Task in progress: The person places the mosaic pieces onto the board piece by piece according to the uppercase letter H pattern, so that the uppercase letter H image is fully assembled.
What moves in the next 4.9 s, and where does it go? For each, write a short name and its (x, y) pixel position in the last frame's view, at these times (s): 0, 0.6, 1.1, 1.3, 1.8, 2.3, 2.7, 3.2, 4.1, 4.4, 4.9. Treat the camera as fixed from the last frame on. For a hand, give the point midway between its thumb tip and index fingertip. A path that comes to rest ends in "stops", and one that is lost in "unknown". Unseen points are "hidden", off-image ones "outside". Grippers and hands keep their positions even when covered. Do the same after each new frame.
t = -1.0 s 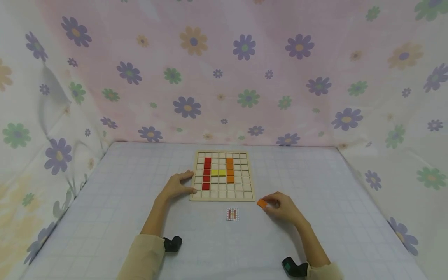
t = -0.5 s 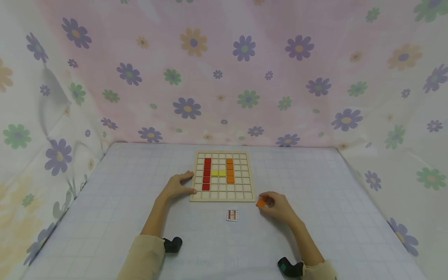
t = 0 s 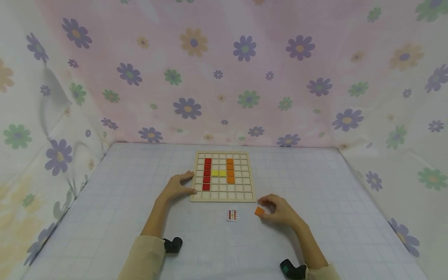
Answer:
orange square mosaic tile: (260, 212) (259, 201) (237, 182) (232, 180) (231, 183) (230, 187) stops
right hand: (265, 209) (264, 204) (241, 183) (237, 182) (234, 184) (234, 187) (234, 187) (233, 186) (232, 188) (234, 188) (236, 186)

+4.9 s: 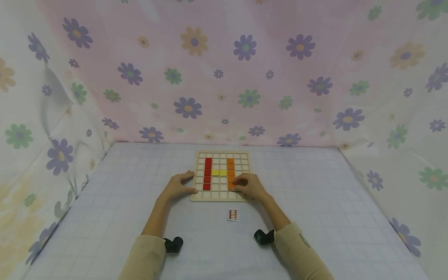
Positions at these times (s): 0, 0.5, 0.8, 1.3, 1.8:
right hand: (236, 186) (235, 176) (236, 178) (239, 170) (236, 166)

